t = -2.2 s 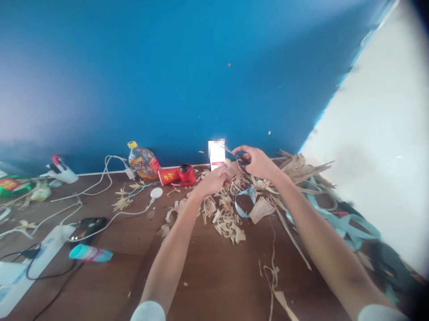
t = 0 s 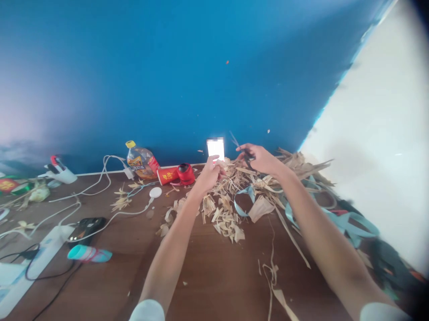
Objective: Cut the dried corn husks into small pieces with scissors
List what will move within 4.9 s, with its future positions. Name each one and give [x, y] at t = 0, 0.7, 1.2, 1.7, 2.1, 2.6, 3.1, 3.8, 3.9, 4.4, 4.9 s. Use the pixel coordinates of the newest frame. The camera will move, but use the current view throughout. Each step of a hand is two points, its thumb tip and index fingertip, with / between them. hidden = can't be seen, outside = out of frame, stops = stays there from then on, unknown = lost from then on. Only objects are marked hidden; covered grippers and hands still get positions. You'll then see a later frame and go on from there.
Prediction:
black-handled scissors: [242, 151] [227, 160] [221, 163] [222, 164] [224, 164] [230, 158] [235, 151] [225, 162] [225, 161] [223, 161] [222, 163]
small dried corn husk piece: [224, 163] [214, 157] [209, 156] [212, 156] [215, 160] [219, 163] [221, 162] [217, 161] [216, 159] [214, 158] [212, 157]
left hand: [220, 167]/[220, 158] [216, 162]/[215, 155] [214, 156]/[212, 161] [213, 156]/[212, 165] [215, 161]/[217, 166] [221, 163]/[218, 170] [222, 161]/[219, 168] [218, 156]/[219, 164] [217, 156]/[217, 164] [216, 157]/[215, 162] [213, 155]/[215, 161]
right hand: [242, 163]/[237, 152] [236, 170]/[225, 161] [229, 171]/[222, 165] [229, 171]/[221, 168] [232, 171]/[225, 170] [236, 166]/[233, 161] [243, 162]/[238, 153] [226, 170]/[223, 164] [227, 170]/[224, 167] [227, 170]/[224, 168] [222, 172]/[220, 168]

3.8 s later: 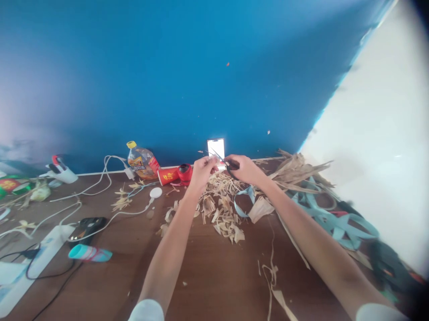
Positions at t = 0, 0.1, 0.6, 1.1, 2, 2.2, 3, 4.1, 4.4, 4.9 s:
left hand: [219, 157]/[219, 164] [218, 157]/[218, 165] [216, 158]/[216, 163] [213, 156]/[215, 162] [212, 161]/[216, 162] [214, 157]/[217, 161] [213, 157]/[218, 162] [213, 158]/[213, 168] [214, 161]/[212, 171] [214, 170]/[210, 179]

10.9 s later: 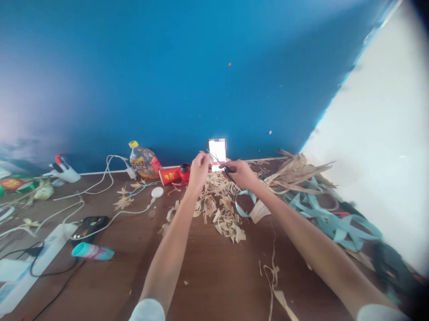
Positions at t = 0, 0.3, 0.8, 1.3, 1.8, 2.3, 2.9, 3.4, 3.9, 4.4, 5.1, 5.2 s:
black-handled scissors: [222, 166] [222, 166] [222, 166] [226, 165] [228, 160] [232, 155] [232, 155] [234, 156] [223, 162] [217, 167] stops
small dried corn husk piece: [210, 159] [211, 159] [211, 161] [211, 163] [216, 163] [225, 164] [226, 165] [228, 164] [207, 156] [204, 157] stops
left hand: [210, 156]/[212, 161] [212, 156]/[213, 160] [212, 158]/[213, 162] [214, 161]/[212, 165] [217, 160]/[214, 163] [227, 171]/[225, 166] [229, 170]/[226, 177] [229, 164]/[230, 168] [210, 154]/[211, 160] [209, 156]/[210, 161] stops
right hand: [225, 173]/[220, 170] [223, 173]/[220, 168] [225, 174]/[219, 170] [232, 172]/[226, 171] [227, 168]/[225, 163] [229, 165]/[227, 156] [232, 166]/[228, 158] [231, 163]/[228, 156] [225, 170]/[222, 165] [223, 176]/[218, 169] stops

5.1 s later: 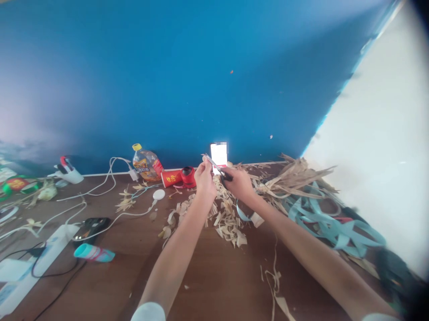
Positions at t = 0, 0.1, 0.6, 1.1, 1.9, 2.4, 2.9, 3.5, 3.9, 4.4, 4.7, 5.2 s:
black-handled scissors: [219, 169] [219, 169] [222, 168] [226, 168] [233, 173] [233, 179] [233, 182] [231, 176] [228, 161] [222, 168] [222, 168] [226, 167]
small dried corn husk piece: [206, 159] [206, 159] [209, 158] [212, 161] [216, 172] [216, 179] [217, 182] [216, 176] [210, 157] stops
left hand: [209, 157]/[210, 165] [209, 157]/[210, 166] [213, 158]/[214, 165] [216, 161]/[215, 167] [219, 172]/[215, 179] [221, 182]/[213, 188] [221, 186]/[212, 192] [222, 178]/[217, 183] [212, 155]/[214, 161] [211, 156]/[214, 164] [212, 156]/[213, 164] [215, 159]/[215, 164]
right hand: [225, 178]/[219, 171] [226, 178]/[219, 171] [228, 176]/[220, 170] [233, 175]/[225, 174] [244, 178]/[232, 178] [248, 182]/[235, 182] [246, 185]/[235, 187] [245, 180]/[235, 180] [230, 170]/[225, 167] [226, 177]/[219, 169] [226, 176]/[219, 170] [232, 174]/[225, 172]

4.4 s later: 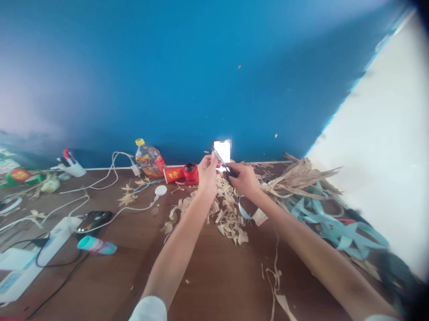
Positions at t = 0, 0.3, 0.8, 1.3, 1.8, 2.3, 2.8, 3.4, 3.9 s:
black-handled scissors: [225, 166] [226, 166] [230, 164] [232, 166] [238, 172] [239, 177] [238, 172] [234, 161] [226, 166]
small dried corn husk piece: [214, 156] [215, 156] [216, 157] [216, 161] [222, 170] [222, 177] [222, 173] [221, 158] [213, 158]
left hand: [215, 153]/[217, 161] [216, 153]/[217, 161] [219, 156]/[218, 161] [219, 160]/[217, 166] [223, 170]/[214, 177] [226, 178]/[214, 184] [225, 177]/[219, 182] [222, 154]/[222, 160] [216, 154]/[216, 162]
right hand: [229, 175]/[222, 167] [230, 174]/[223, 168] [235, 171]/[228, 169] [239, 174]/[230, 171] [251, 175]/[237, 173] [253, 180]/[239, 179] [251, 175]/[238, 175] [237, 168]/[232, 166] [231, 174]/[225, 168]

